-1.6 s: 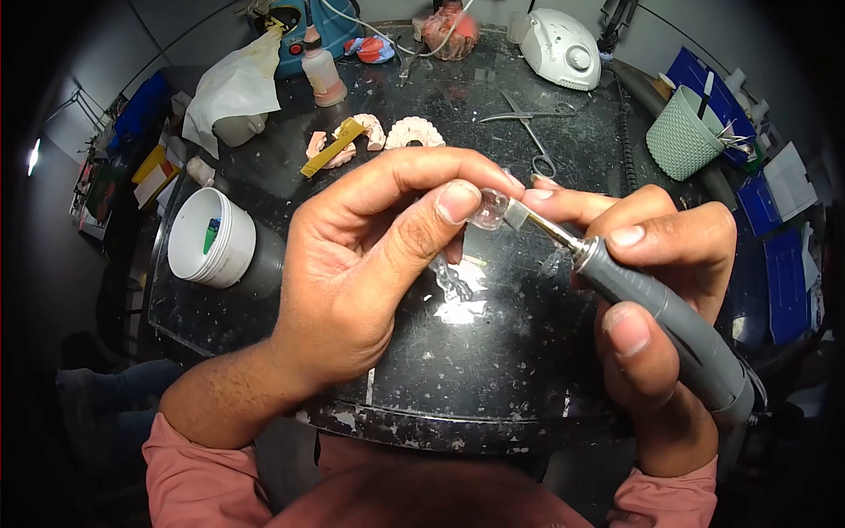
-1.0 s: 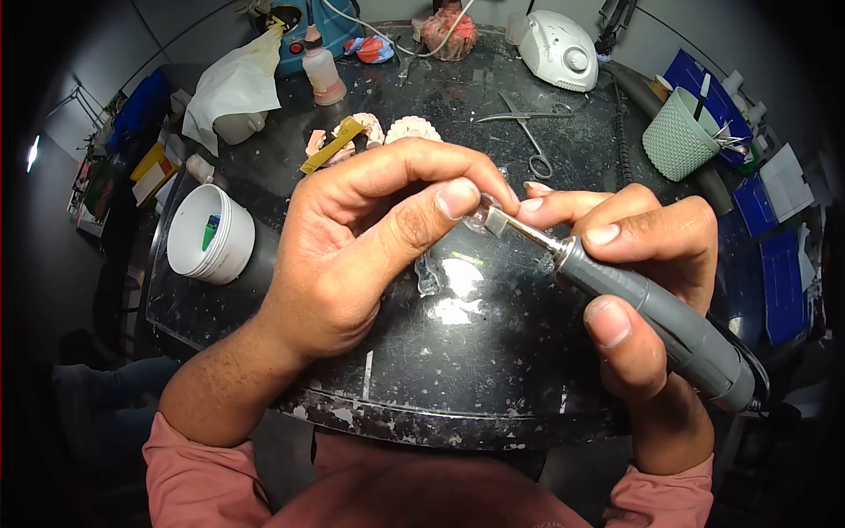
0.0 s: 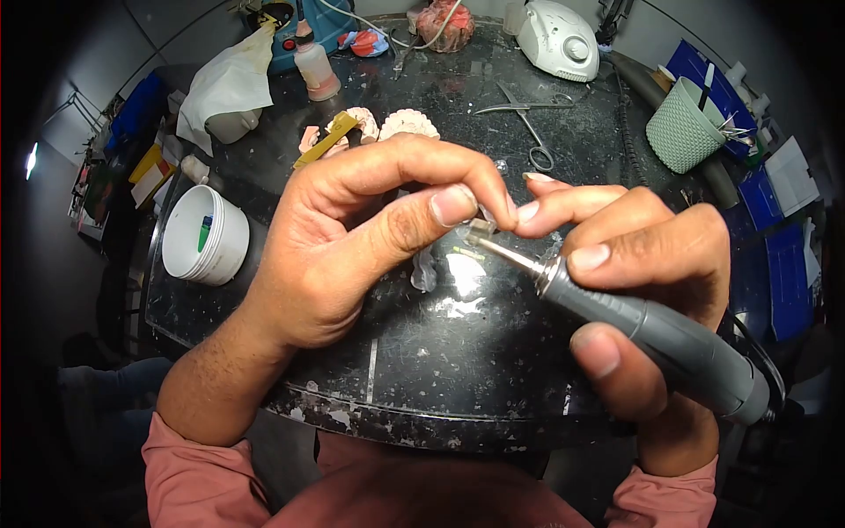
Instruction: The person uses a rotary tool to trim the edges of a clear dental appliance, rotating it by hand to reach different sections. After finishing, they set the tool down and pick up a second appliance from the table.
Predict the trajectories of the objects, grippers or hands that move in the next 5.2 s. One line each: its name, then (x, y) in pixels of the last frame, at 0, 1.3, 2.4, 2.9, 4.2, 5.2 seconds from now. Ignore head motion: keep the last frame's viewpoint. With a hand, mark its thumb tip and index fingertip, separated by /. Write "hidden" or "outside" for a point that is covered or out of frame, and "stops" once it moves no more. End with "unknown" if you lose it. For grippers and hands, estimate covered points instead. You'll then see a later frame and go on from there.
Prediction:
dark gray rotary tool: (643, 323) (645, 327) (648, 327) (650, 331) (631, 352) (633, 356)
clear dental appliance: (433, 248) (440, 250) (447, 253) (447, 253) (446, 248) (466, 289)
left hand: (467, 201)/(487, 213) (463, 197)/(491, 199) (471, 200)/(493, 195) (467, 198)/(492, 197) (459, 188)/(485, 178) (469, 220)/(472, 203)
right hand: (559, 397)/(607, 273) (562, 387)/(612, 257) (558, 383)/(613, 256) (578, 376)/(629, 249) (532, 383)/(597, 269) (520, 403)/(596, 278)

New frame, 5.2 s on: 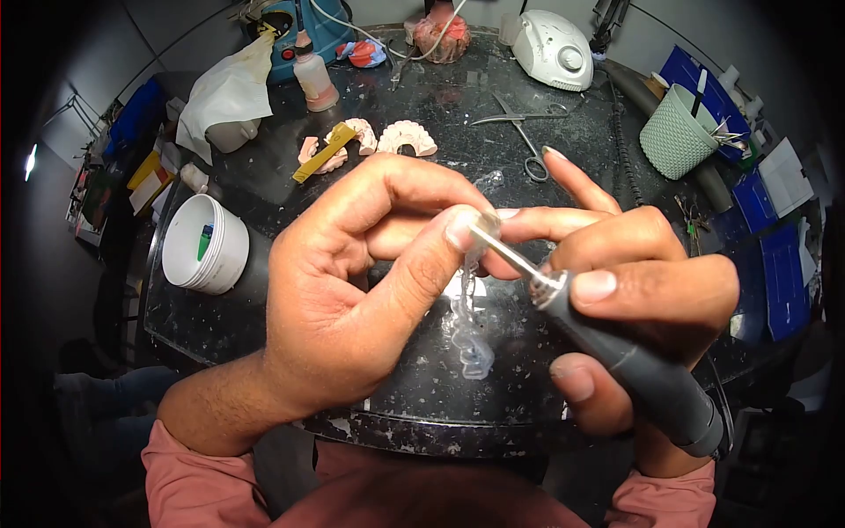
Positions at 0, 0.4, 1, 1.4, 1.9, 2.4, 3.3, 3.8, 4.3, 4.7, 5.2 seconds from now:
dark gray rotary tool: (627, 356) (618, 358) (668, 295) (628, 309) (628, 311) (620, 328) (598, 357) (584, 373) (589, 375) (644, 319) (649, 287)
clear dental appliance: (466, 297) (470, 298) (455, 307) (460, 289) (445, 292) (441, 291) (465, 295) (481, 298) (481, 300) (463, 310) (498, 216)
left hand: (469, 231)/(471, 214) (464, 229)/(467, 213) (465, 214)/(471, 219) (461, 210)/(476, 211) (471, 221)/(473, 199) (467, 218)/(469, 194) (465, 235)/(468, 211) (470, 240)/(471, 212) (464, 241)/(465, 204) (480, 245)/(479, 216) (457, 228)/(444, 146)
right hand: (520, 404)/(590, 284) (521, 402)/(587, 285) (609, 301)/(656, 188) (588, 309)/(609, 219) (586, 291)/(601, 216) (611, 302)/(606, 239) (523, 347)/(539, 300) (506, 359)/(536, 315) (503, 360)/(532, 316) (564, 376)/(635, 221) (553, 234)/(621, 163)

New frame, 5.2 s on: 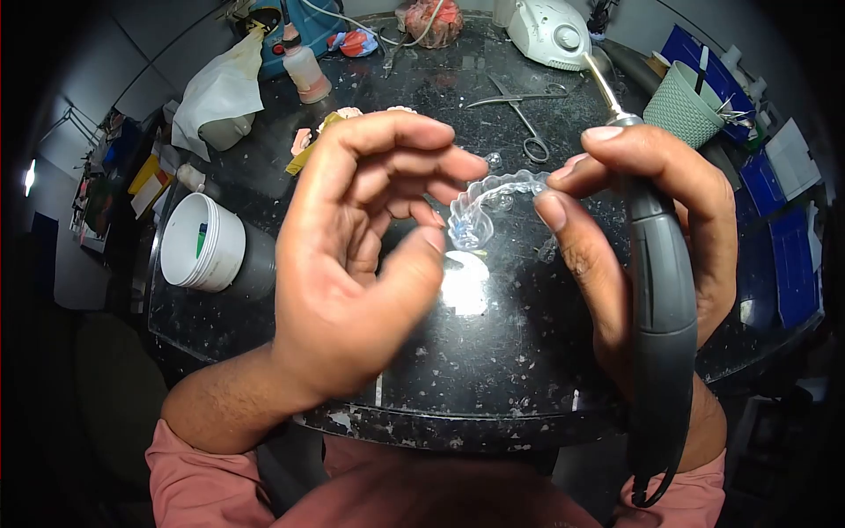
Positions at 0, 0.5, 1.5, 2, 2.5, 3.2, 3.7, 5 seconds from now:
dark gray rotary tool: (657, 271) (630, 292) (612, 371) (564, 369) (566, 374) stops
clear dental appliance: (486, 195) (474, 183) (454, 232) (441, 238) (439, 230) stops
left hand: (443, 210)/(427, 126) (478, 244)/(489, 163) (479, 261)/(481, 192) (471, 263)/(466, 191) (471, 260)/(462, 184) (464, 250)/(470, 169) (457, 246)/(472, 167) (461, 252)/(465, 170)
right hand: (549, 214)/(618, 130) (521, 257)/(579, 222) (523, 424)/(595, 254) (477, 384)/(546, 288) (470, 393)/(536, 296) (472, 397)/(544, 297) (476, 400)/(544, 309) (476, 399)/(543, 309)

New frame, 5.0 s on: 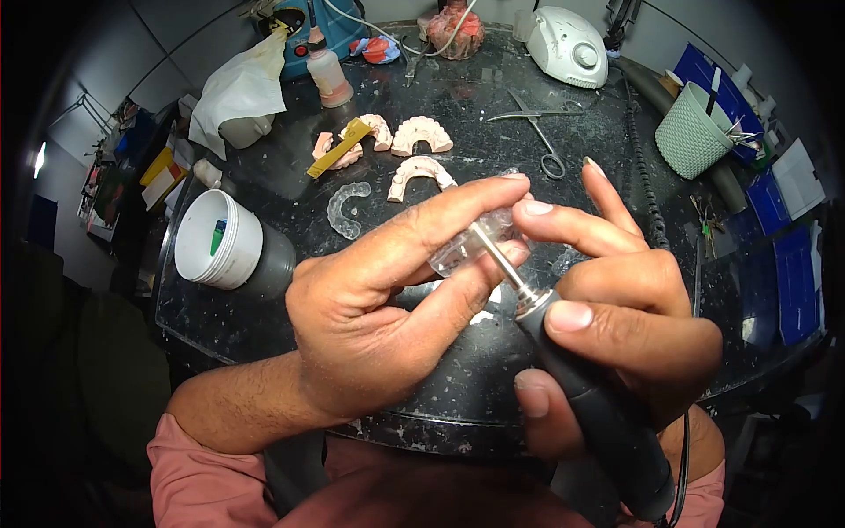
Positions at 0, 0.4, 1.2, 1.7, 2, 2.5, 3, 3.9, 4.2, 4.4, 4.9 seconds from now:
dark gray rotary tool: (588, 383) (574, 387) (569, 388) (622, 343) (679, 297) (703, 300) (693, 301) (671, 306) (663, 306) (645, 325) (650, 315)
clear dental appliance: (473, 240) (472, 243) (470, 233) (510, 259) (538, 240) (528, 194) (524, 189) (514, 198) (515, 197) (514, 192) (512, 200)
left hand: (489, 264)/(496, 187) (493, 269)/(500, 183) (483, 252)/(499, 171) (483, 266)/(490, 200) (475, 263)/(506, 207) (484, 258)/(495, 195) (481, 251)/(493, 190) (479, 255)/(492, 205) (475, 257)/(494, 208) (473, 258)/(484, 216) (484, 263)/(478, 228)
right hand: (504, 402)/(571, 319) (497, 404)/(550, 323) (489, 399)/(519, 340) (474, 388)/(567, 296) (557, 267)/(637, 234) (670, 289)/(699, 182) (623, 341)/(669, 231) (600, 302)/(648, 217) (594, 311)/(644, 225) (564, 337)/(623, 250) (568, 335)/(631, 241)

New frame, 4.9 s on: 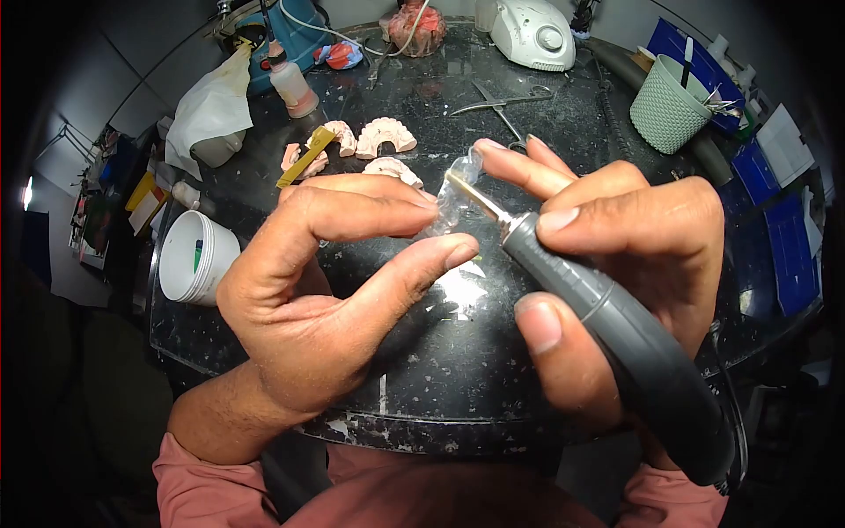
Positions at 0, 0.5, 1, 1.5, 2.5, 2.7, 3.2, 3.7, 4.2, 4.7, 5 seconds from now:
dark gray rotary tool: (607, 306) (617, 310) (594, 344) (620, 314) (605, 305) (620, 296) (649, 253) (660, 273) (609, 303) (606, 314) (607, 306)
clear dental appliance: (454, 194) (456, 190) (452, 190) (455, 177) (454, 175) (452, 177) (458, 195) (461, 194) (433, 180) (421, 186) (418, 186)
left hand: (433, 261)/(417, 227) (431, 262)/(416, 234) (425, 258)/(410, 230) (405, 236)/(400, 197) (400, 227)/(404, 199) (406, 231)/(405, 201) (424, 249)/(419, 174) (426, 247)/(422, 203) (416, 248)/(418, 209) (405, 240)/(412, 180) (405, 236)/(409, 180)
right hand: (515, 332)/(577, 224) (516, 338)/(576, 225) (490, 368)/(537, 267) (518, 363)/(568, 248) (512, 338)/(573, 224) (533, 320)/(587, 204) (543, 210)/(578, 117) (611, 266)/(585, 126) (528, 341)/(582, 212) (502, 360)/(567, 238) (511, 352)/(570, 226)

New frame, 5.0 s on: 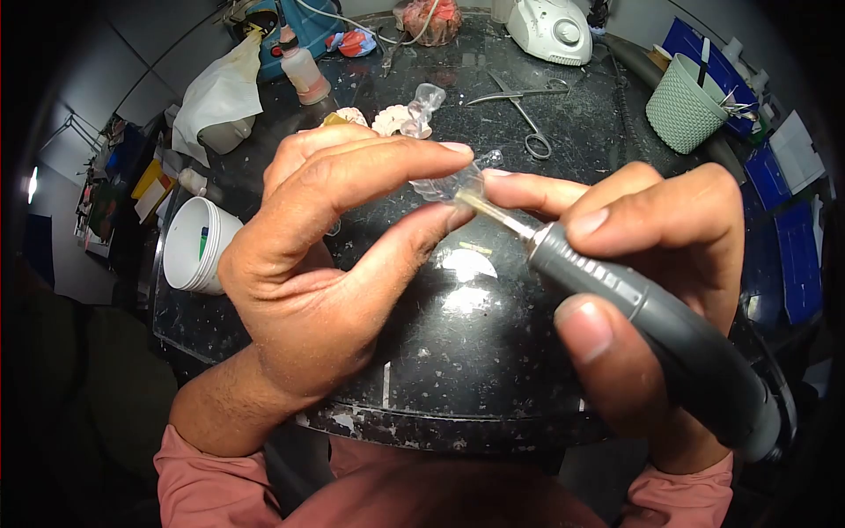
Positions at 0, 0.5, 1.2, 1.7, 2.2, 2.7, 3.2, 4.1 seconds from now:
dark gray rotary tool: (643, 304) (636, 311) (630, 318) (632, 312) (616, 324) (643, 307) (621, 330) (618, 331)
clear dental appliance: (440, 172) (451, 188) (460, 200) (461, 199) (452, 192) (448, 177) (449, 175) (457, 183)
left hand: (424, 225)/(432, 165) (434, 239)/(431, 163) (448, 251)/(432, 169) (454, 248)/(426, 161) (441, 245)/(437, 166) (412, 220)/(430, 168) (425, 225)/(431, 163) (440, 241)/(436, 163)
right hand: (545, 350)/(605, 219) (531, 375)/(598, 232) (531, 357)/(599, 225) (528, 352)/(602, 220) (518, 357)/(581, 244) (543, 365)/(591, 226) (527, 369)/(588, 238) (514, 354)/(584, 254)

